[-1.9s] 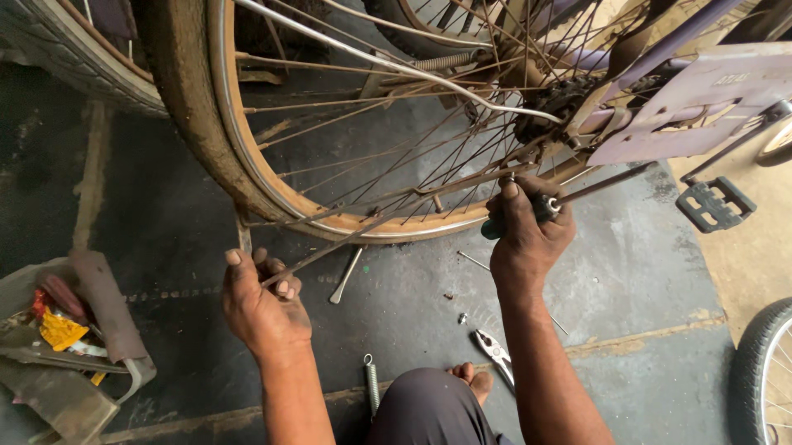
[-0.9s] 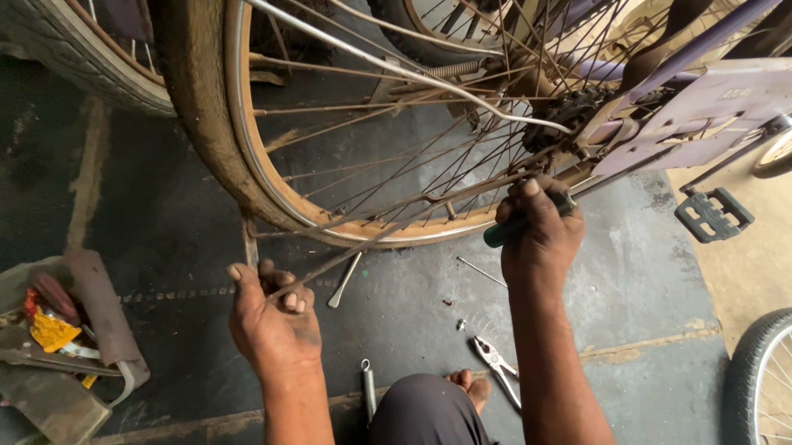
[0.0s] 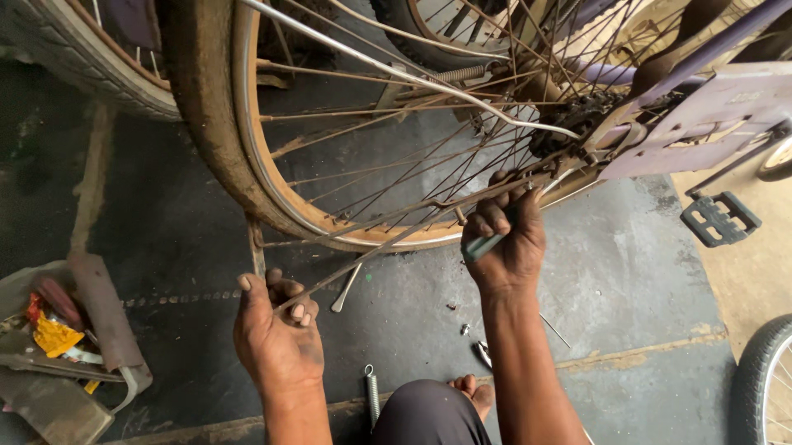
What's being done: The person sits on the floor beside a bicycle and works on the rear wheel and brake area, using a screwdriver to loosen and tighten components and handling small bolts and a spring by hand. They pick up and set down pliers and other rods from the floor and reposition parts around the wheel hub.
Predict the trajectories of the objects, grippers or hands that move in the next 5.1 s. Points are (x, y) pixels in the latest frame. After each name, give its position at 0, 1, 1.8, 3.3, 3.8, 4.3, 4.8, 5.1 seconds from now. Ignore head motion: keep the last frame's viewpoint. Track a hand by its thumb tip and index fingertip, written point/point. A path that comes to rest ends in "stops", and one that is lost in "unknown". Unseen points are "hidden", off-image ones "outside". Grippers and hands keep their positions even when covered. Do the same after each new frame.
green-handled screwdriver: (526, 208) (575, 217) (571, 215) (514, 209) (521, 205) (539, 206) (541, 213) (541, 213)
rusty metal bicycle stand: (386, 237) (394, 242) (398, 243) (377, 227) (377, 219) (380, 220) (381, 223) (382, 227)
left hand: (242, 281)/(274, 278) (252, 291)/(286, 282) (254, 290)/(289, 283) (301, 332)/(299, 325) (417, 234)/(422, 223) (488, 165)/(504, 145) (495, 166)/(510, 157) (493, 175)/(507, 162)
right hand: (541, 193)/(513, 184) (537, 192)/(541, 195) (551, 191)/(537, 199) (515, 167)/(505, 174) (514, 162)/(511, 181) (516, 166)/(518, 191) (521, 171)/(525, 186) (525, 171)/(526, 184)

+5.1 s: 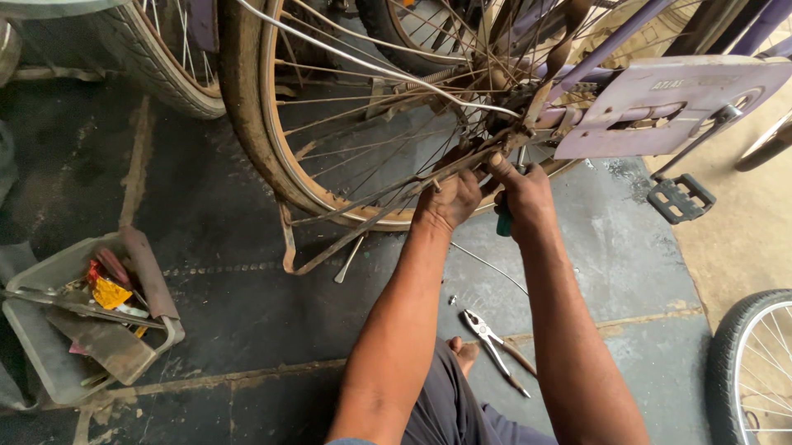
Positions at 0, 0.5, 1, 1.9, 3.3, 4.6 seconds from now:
green-handled screwdriver: (512, 192) (514, 191) (511, 193) (510, 194) (521, 225) (521, 227)
left hand: (472, 163)/(485, 151) (484, 160)/(496, 142) (467, 147)/(485, 142) (470, 142)/(487, 135) (466, 145)/(484, 140) (467, 147)/(483, 141)
right hand: (495, 155)/(499, 169) (495, 156)/(498, 171) (495, 156)/(497, 167) (493, 156)/(497, 170) (523, 257)/(531, 221) (522, 259)/(534, 223)

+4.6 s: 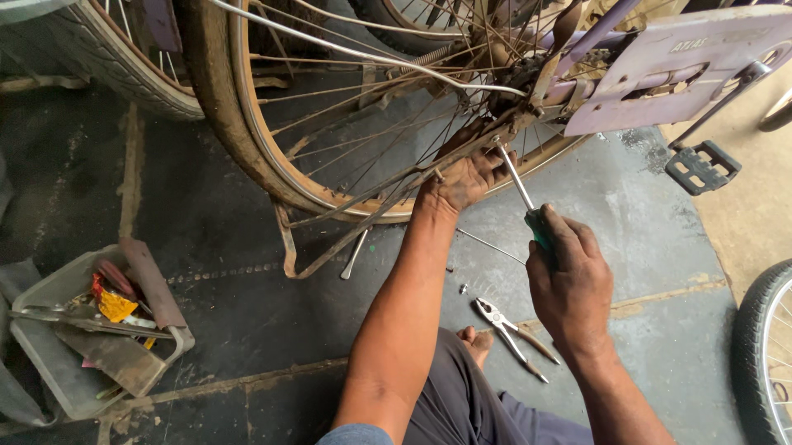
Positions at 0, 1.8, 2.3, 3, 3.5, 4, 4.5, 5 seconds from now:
green-handled screwdriver: (532, 211) (524, 225) (523, 215) (532, 206) stops
left hand: (471, 127)/(488, 120) (439, 136)/(458, 133) (431, 134)/(449, 134) (458, 125)/(482, 125) (466, 126)/(486, 122) (470, 123)/(489, 119) (472, 127)/(496, 120) (474, 127)/(497, 119)
right hand: (535, 245)/(547, 206) (537, 228)/(506, 220) (530, 226)/(520, 211) (534, 232)/(540, 212) (542, 219)/(533, 209) (543, 214)/(524, 204) (544, 210)/(525, 202) (542, 217)/(525, 209)

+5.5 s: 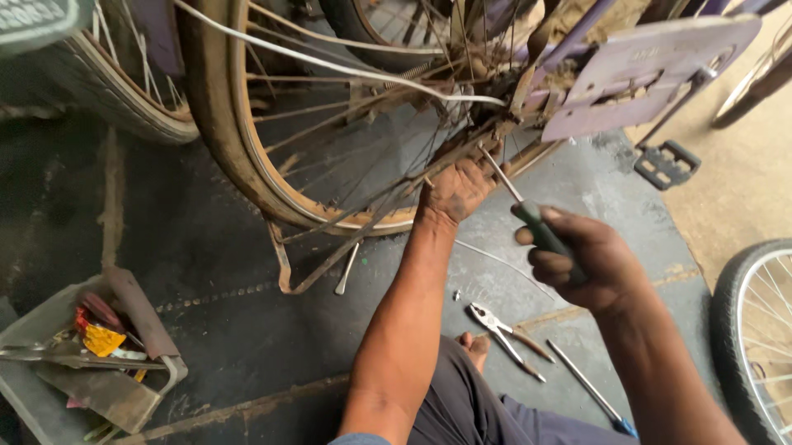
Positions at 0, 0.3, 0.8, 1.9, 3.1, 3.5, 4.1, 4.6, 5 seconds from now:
green-handled screwdriver: (528, 211) (527, 212) (526, 212) (531, 211) (528, 212) (527, 209) (517, 213) (541, 275) (531, 349)
rusty metal bicycle stand: (379, 208) (380, 206) (380, 206) (380, 209) (375, 209) (375, 210) (372, 211) (364, 206) (342, 207)
left hand: (458, 138)/(477, 130) (458, 138)/(480, 129) (456, 139)/(475, 131) (455, 139)/(476, 132) (451, 143)/(474, 135) (450, 143)/(473, 133) (452, 144)/(472, 135) (495, 197)/(487, 200) (465, 156)/(452, 142)
right hand: (533, 224)/(518, 212) (532, 233)/(532, 230) (530, 227)/(525, 225) (530, 229)/(522, 231) (536, 216)/(519, 212) (527, 231)/(538, 209) (536, 218)/(515, 211) (541, 291)/(528, 271) (510, 366)/(514, 346)

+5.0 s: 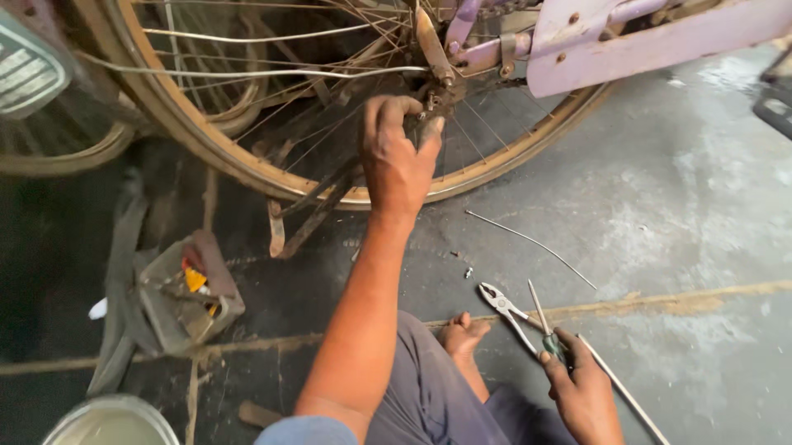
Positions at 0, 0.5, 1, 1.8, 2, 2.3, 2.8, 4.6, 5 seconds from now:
green-handled screwdriver: (551, 340) (538, 338) (622, 300) stops
rusty metal bicycle stand: (344, 183) (328, 181) (326, 181) (317, 187) (313, 188) (312, 196) (314, 190) hidden (358, 178)
left hand: (438, 124)/(417, 112) (410, 112)/(392, 99) (413, 112)/(399, 93) (408, 135)/(381, 130) (409, 136)/(381, 124) (407, 136)/(379, 124) (402, 138)/(366, 136) unknown
right hand: (543, 355)/(560, 336) (523, 357)/(529, 338) (530, 342)/(544, 320) (513, 355)/(528, 331) (519, 356)/(532, 333) (523, 358)/(535, 336) (516, 363)/(529, 340) (622, 351)/(630, 337) (616, 350)/(624, 334)

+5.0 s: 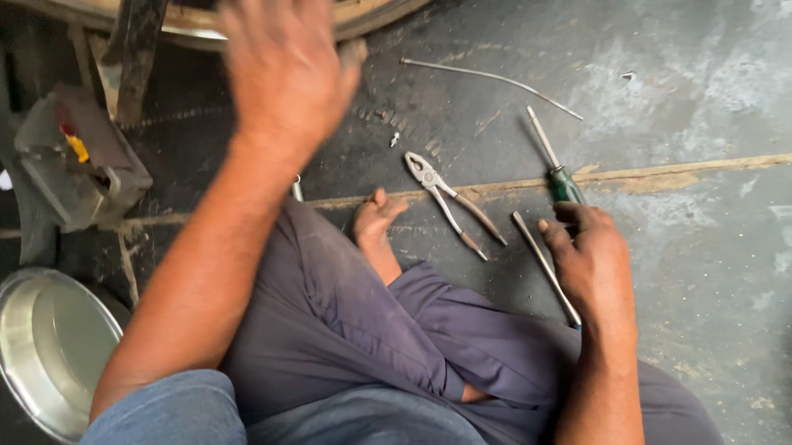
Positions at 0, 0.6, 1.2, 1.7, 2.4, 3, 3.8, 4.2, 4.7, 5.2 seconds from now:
small silver bolt with nut: (394, 140) (402, 134) (454, 162) (519, 197) (529, 192) (549, 188) (535, 177) (561, 160) (514, 75) outside
left hand: (369, 77)/(335, 23) (397, 129)/(396, 120) (448, 147)/(459, 130) (514, 195)/(535, 172) (542, 177)/(532, 186) (544, 173)/(545, 166) (558, 157)/(548, 177) (567, 146)/(563, 164) (530, 35)/(535, 61) outside
right hand: (545, 224)/(562, 206) (539, 220)/(556, 204) (537, 202)/(549, 180) (517, 207)/(519, 201) (525, 201)/(534, 198) (547, 193)/(560, 191) (542, 187)/(548, 185) (559, 171)/(566, 167) (513, 82)/(523, 77) outside

